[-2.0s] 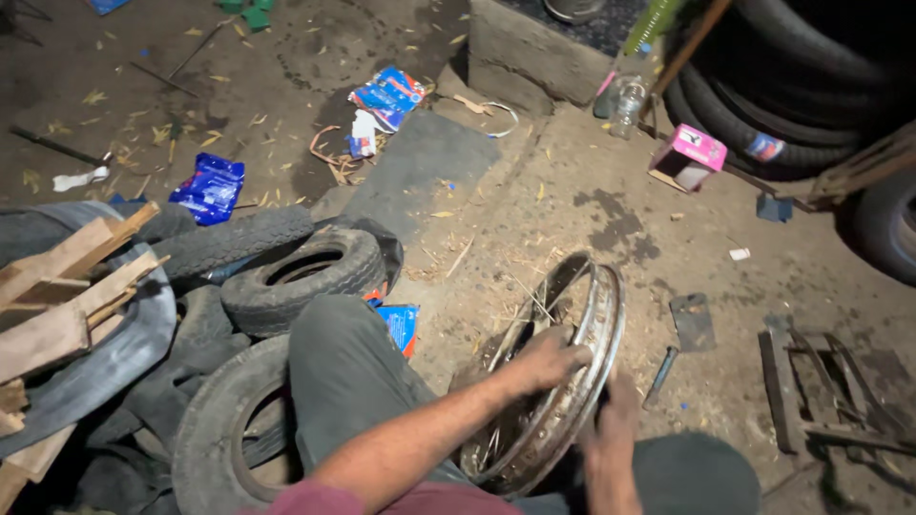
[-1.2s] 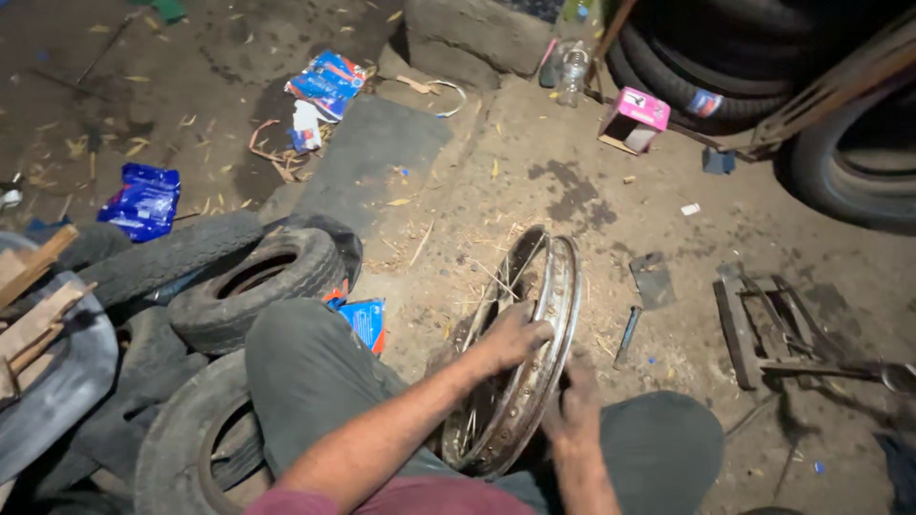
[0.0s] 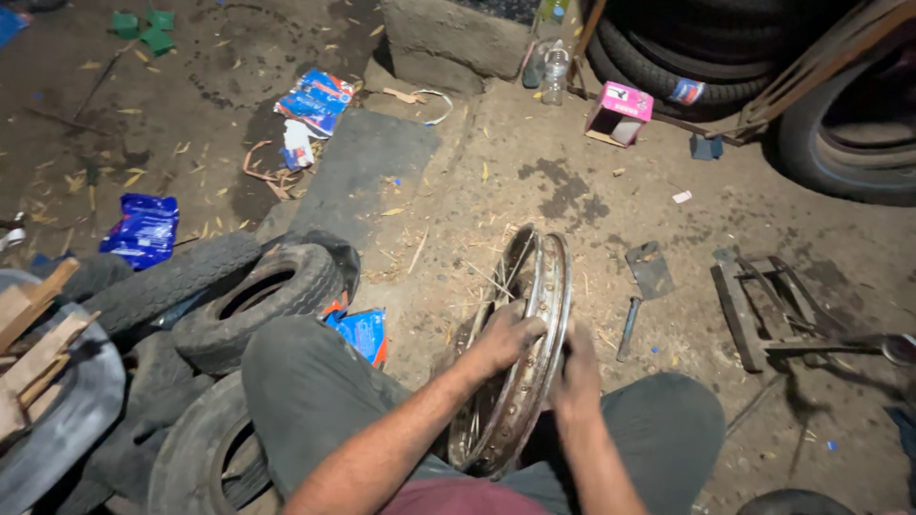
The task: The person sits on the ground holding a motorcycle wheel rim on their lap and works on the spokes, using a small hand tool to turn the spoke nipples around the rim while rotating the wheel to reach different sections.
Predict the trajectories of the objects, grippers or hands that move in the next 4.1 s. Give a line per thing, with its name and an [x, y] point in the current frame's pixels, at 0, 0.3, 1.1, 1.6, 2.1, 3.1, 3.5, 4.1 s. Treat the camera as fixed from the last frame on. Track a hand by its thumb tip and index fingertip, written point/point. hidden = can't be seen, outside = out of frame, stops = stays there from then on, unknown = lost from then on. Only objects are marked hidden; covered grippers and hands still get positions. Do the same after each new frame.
small metal spoke wrench: hidden hidden [558, 347] [549, 343] [542, 346] stops
left hand: [543, 322]/[544, 320] [544, 319]/[547, 309] [517, 321]/[528, 309] [514, 315]/[519, 302] [520, 318]/[526, 305] [526, 317]/[535, 308] [525, 312]/[533, 292] [525, 314]/[533, 293]
right hand: [548, 331]/[549, 322] [560, 303]/[549, 293] [570, 334]/[564, 334] [561, 332]/[557, 330] [553, 334]/[548, 330] [545, 327]/[541, 327] stops

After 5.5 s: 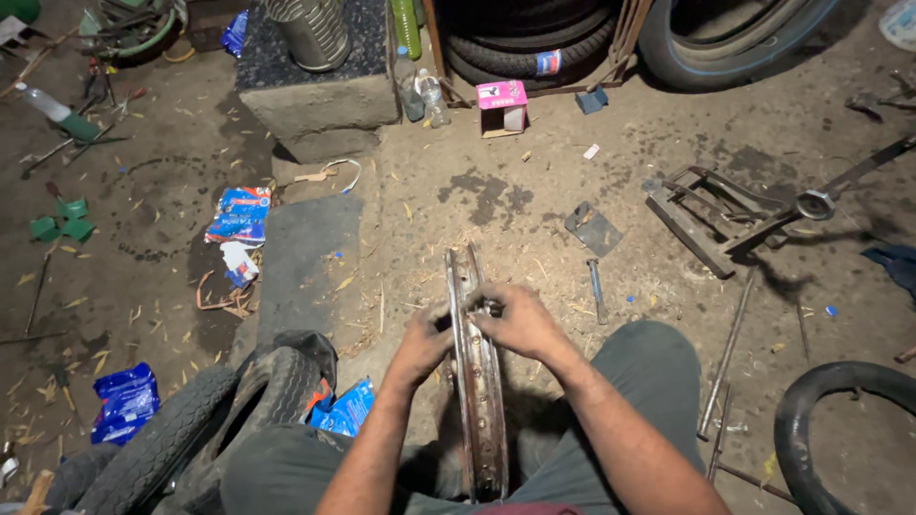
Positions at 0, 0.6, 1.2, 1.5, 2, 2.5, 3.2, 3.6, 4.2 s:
small metal spoke wrench: [487, 306] [490, 304] [491, 302] [489, 302] [491, 301] [484, 307] [540, 277] hidden hidden
left hand: [468, 324]/[468, 307] [471, 321]/[475, 310] [473, 324]/[477, 309] [472, 326]/[476, 307] [472, 327]/[473, 305] [474, 328]/[479, 311] [446, 311]/[444, 301] [482, 360]/[473, 333] [484, 330]/[478, 331]
right hand: [476, 319]/[471, 303] [472, 320]/[476, 308] [474, 318]/[474, 307] [472, 318]/[470, 309] [475, 319]/[472, 305] [475, 319]/[471, 297] [515, 275]/[520, 270] [522, 317]/[532, 313] [545, 306]/[538, 316]

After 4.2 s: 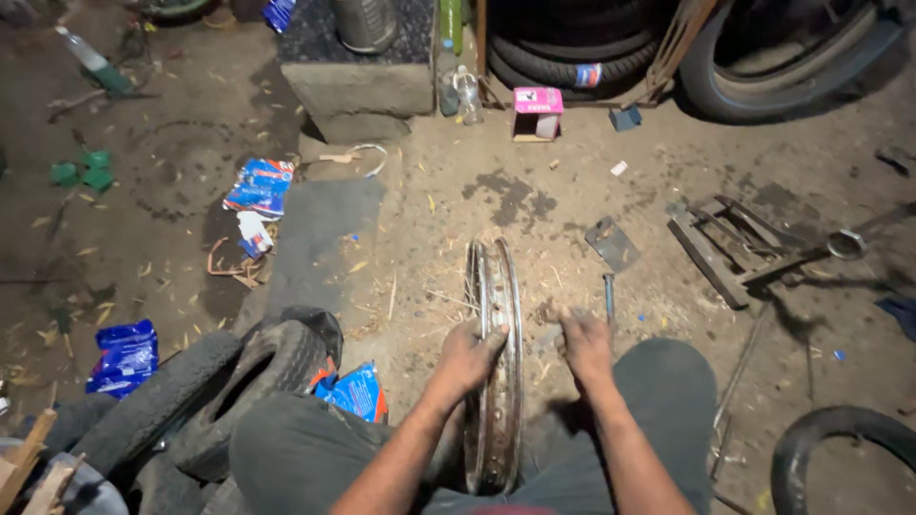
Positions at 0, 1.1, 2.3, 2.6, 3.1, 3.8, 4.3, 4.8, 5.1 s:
small metal spoke wrench: hidden [543, 330] hidden hidden hidden hidden hidden [563, 307] [563, 322]
left hand: [506, 327]/[498, 328] [506, 335]/[501, 346] [509, 353]/[504, 344] [511, 340]/[515, 338] [516, 336]/[519, 335] [512, 333]/[522, 326] [515, 335]/[504, 327] [517, 341]/[495, 326] [516, 345]/[498, 320]
right hand: [565, 313]/[555, 322] [550, 319]/[536, 329] [515, 282]/[508, 287] [512, 300]/[503, 305] [533, 303]/[534, 295] [516, 291]/[508, 287] [533, 297]/[528, 291] [546, 309]/[555, 305] [552, 350]/[555, 354]

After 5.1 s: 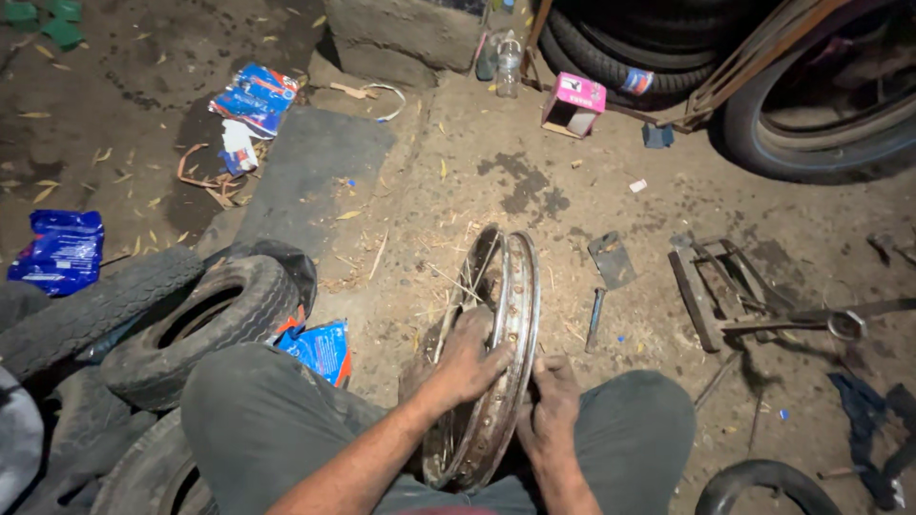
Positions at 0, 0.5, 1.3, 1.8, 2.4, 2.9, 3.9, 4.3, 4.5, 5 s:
rusty spoked motorcycle wheel rim: [487, 359] [486, 357] [487, 358] [485, 359] [486, 358] [488, 358] [486, 345] [493, 334] [494, 339] [487, 341]
small metal spoke wrench: [559, 333] [555, 364] [547, 329] hidden hidden hidden hidden hidden hidden hidden
left hand: [510, 347]/[495, 316] [509, 348]/[502, 321] [510, 351]/[510, 338] [512, 346]/[507, 334] [513, 347]/[526, 338] [516, 340]/[502, 332] [523, 331]/[513, 330] [525, 332]/[511, 329] [530, 333]/[521, 326] [523, 333]/[513, 330]
right hand: [543, 360]/[545, 364] [548, 360]/[551, 357] [549, 304]/[545, 304] [533, 300]/[537, 295] [546, 301]/[539, 300] [547, 311]/[548, 306] [519, 259]/[511, 253] [571, 309]/[563, 305] [568, 329]/[555, 332] [540, 284]/[534, 273]

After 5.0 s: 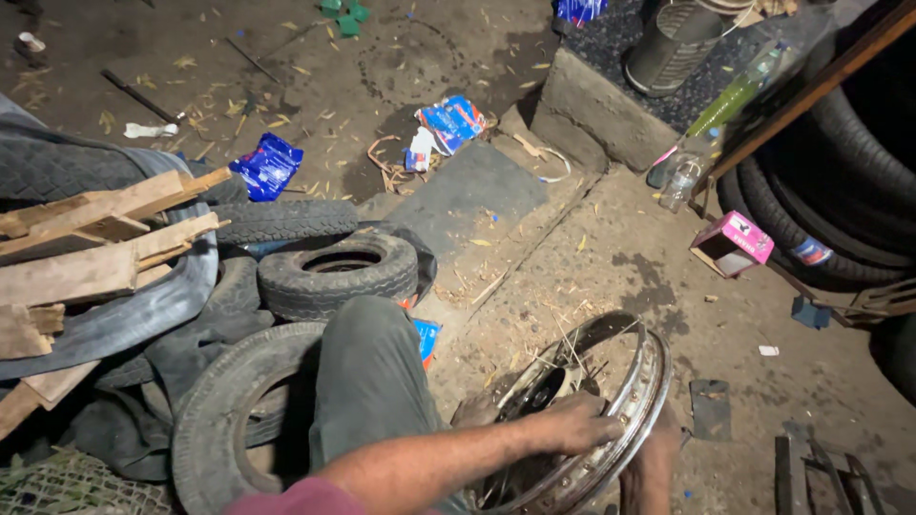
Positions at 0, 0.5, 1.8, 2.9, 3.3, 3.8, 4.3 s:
left hand: [619, 430]/[604, 423] [617, 435]/[621, 432] [609, 439]/[613, 437] [609, 431]/[612, 424] [612, 433]/[617, 427] [615, 434]/[613, 433] [616, 432]/[620, 426]
right hand: [644, 395]/[640, 382] [639, 407]/[629, 395] [623, 466]/[616, 468] [631, 409]/[623, 399] [650, 436]/[644, 444] [611, 474]/[616, 459] [625, 393]/[617, 387]

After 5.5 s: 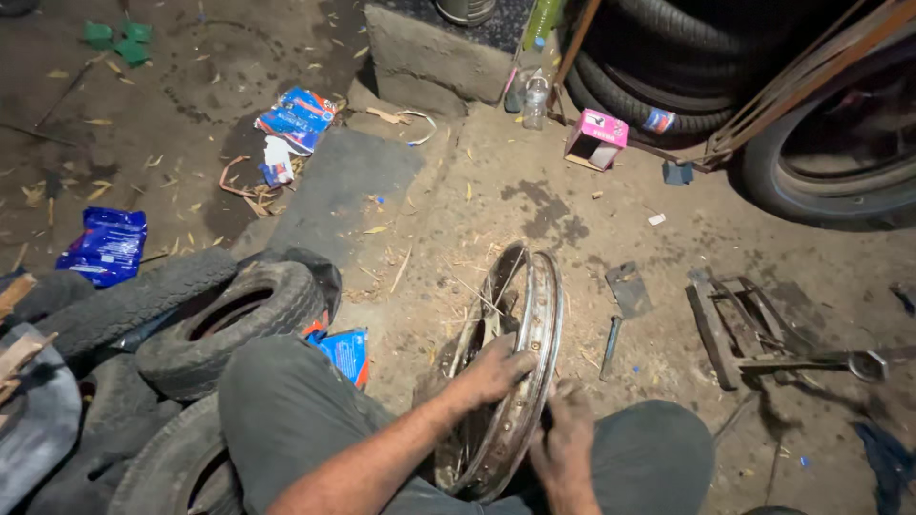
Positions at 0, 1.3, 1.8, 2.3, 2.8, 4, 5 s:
small metal spoke wrench: hidden [574, 374] [546, 368] [538, 377] [536, 378] [532, 381] hidden
left hand: [535, 358]/[538, 355] [509, 348]/[519, 337] [531, 355]/[536, 342] [523, 362]/[531, 352] [523, 360]/[531, 350] [507, 356]/[509, 345] [536, 362]/[539, 344]
right hand: [572, 384]/[572, 395] [578, 360]/[572, 363] [542, 359]/[536, 357] [537, 361]/[532, 369] [536, 358]/[530, 367] [532, 360]/[526, 367] [545, 369]/[537, 366]

